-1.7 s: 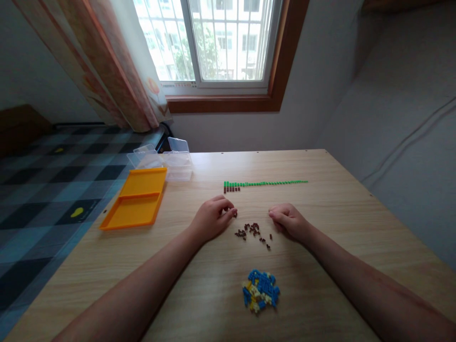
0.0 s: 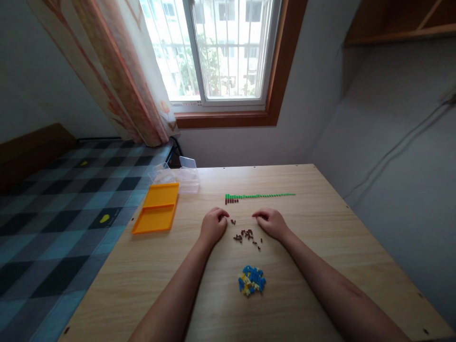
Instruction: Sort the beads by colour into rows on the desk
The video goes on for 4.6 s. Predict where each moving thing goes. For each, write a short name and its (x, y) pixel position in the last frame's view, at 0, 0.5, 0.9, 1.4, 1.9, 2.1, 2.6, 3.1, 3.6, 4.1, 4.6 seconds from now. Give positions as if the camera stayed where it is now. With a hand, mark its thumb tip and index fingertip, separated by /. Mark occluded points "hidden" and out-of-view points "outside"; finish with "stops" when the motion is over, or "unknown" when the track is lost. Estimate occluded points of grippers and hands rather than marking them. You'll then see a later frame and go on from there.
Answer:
brown bead: (234, 222) (234, 222) (234, 225) (241, 202) stops
left hand: (223, 218)/(229, 218) (221, 211)/(224, 210) (220, 211)/(224, 211) (221, 211)/(225, 211) (220, 211)/(224, 211) (220, 211)/(225, 211) (221, 211)/(226, 211) (222, 213)/(228, 211) (229, 218)/(230, 217) (229, 220)/(231, 219) (229, 222)/(231, 222)
right hand: (259, 219)/(253, 218) (240, 223)/(238, 223) (236, 226)/(236, 225) (243, 203)/(242, 204) (243, 204)/(240, 204) (242, 204)/(239, 203) (244, 203)/(240, 202) (244, 203)/(240, 202) (237, 224)/(233, 226) (240, 222)/(237, 224) (235, 229)/(234, 228)

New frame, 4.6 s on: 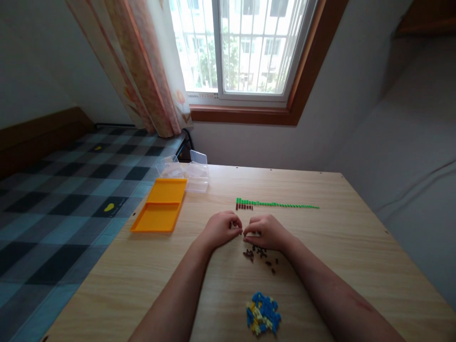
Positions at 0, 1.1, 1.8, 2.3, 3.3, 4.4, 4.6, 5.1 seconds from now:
brown bead: (244, 234) (259, 215) (254, 208) stops
brown bead: hidden (241, 227) (242, 228) (242, 227) (244, 228) (256, 208) stops
right hand: (246, 239)/(244, 238) (263, 215)/(261, 217) (259, 209)/(254, 209) (259, 210)/(253, 209) (252, 230)/(244, 232) (261, 211)/(256, 209) (261, 211)/(256, 209) (265, 209)/(260, 209)

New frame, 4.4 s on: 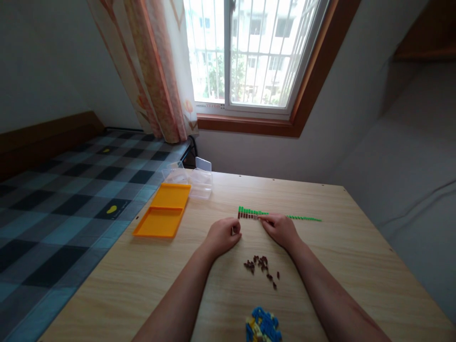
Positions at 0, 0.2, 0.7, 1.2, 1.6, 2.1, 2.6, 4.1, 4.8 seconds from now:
left hand: (236, 234)/(236, 235) (236, 235)/(236, 235) (241, 238)/(240, 237) (259, 255)/(259, 253) (258, 254)/(258, 251) (256, 252)/(256, 251) (258, 251)/(255, 248) (258, 256)/(254, 252) (251, 247)/(253, 247)
right hand: (263, 221)/(258, 219) (263, 221)/(258, 219) (267, 219)/(262, 218) (277, 212)/(273, 213) (277, 232)/(274, 232) (274, 251)/(268, 254) (272, 257)/(266, 260) (272, 250)/(267, 252) (273, 244)/(268, 244)

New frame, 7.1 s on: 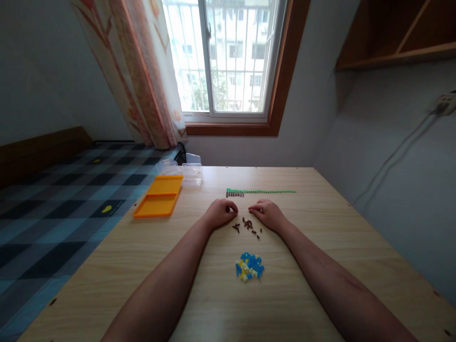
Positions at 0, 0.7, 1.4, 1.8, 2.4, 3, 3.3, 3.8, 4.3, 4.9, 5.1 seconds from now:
small brown bead: hidden hidden hidden (248, 226) (249, 214) stops
right hand: (251, 209)/(248, 210) (254, 222)/(248, 222) (256, 225)/(253, 227) (253, 226)/(249, 228) (256, 215)/(249, 214) (259, 218)/(255, 219) (257, 228)/(258, 229) (259, 215)/(256, 218) (257, 214)/(252, 211) (252, 211)/(251, 212) (251, 207)/(251, 208)

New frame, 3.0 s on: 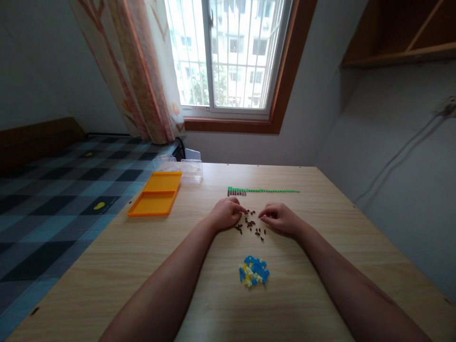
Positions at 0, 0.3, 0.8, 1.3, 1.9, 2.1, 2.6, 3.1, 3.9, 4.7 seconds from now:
small brown bead: (254, 212) (254, 212) (254, 212) (254, 212) (252, 210) (251, 207) (252, 203) (250, 210) (248, 195) (247, 194)
left hand: (239, 213)/(248, 212) (239, 212)/(247, 212) (239, 211)/(244, 212) (240, 211)/(240, 210) (238, 209)/(240, 209) (236, 210)/(240, 209) (236, 215)/(239, 215) (239, 212)/(248, 212) (236, 211)/(241, 212) (237, 211)/(240, 212)
right hand: (263, 219)/(258, 219) (261, 229)/(261, 231) (262, 216)/(259, 219) (260, 214)/(255, 211) (254, 211)/(253, 212) (253, 207)/(253, 208) (255, 204)/(254, 206) (256, 211)/(251, 213) (251, 195)/(247, 196) (251, 195)/(246, 195)

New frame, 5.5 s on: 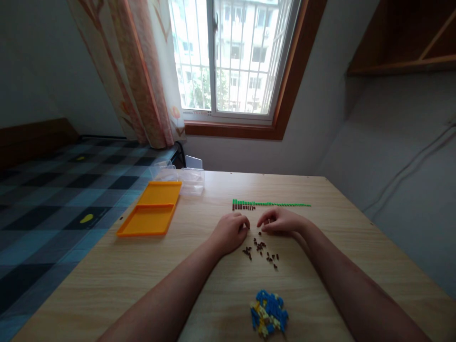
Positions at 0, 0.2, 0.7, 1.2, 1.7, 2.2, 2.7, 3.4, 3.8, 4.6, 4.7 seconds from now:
small brown bead: (259, 233) (259, 233) (258, 209) stops
small brown bead: hidden hidden hidden hidden hidden (248, 228) (248, 229) (249, 230) (261, 210) stops
right hand: (262, 229)/(258, 227) (263, 234)/(257, 232) (261, 209)/(258, 209) (261, 209)/(257, 208) (260, 209)/(256, 208) (260, 209)/(256, 208) (254, 226)/(249, 225) (253, 228)/(249, 231) (264, 211)/(261, 211) stops

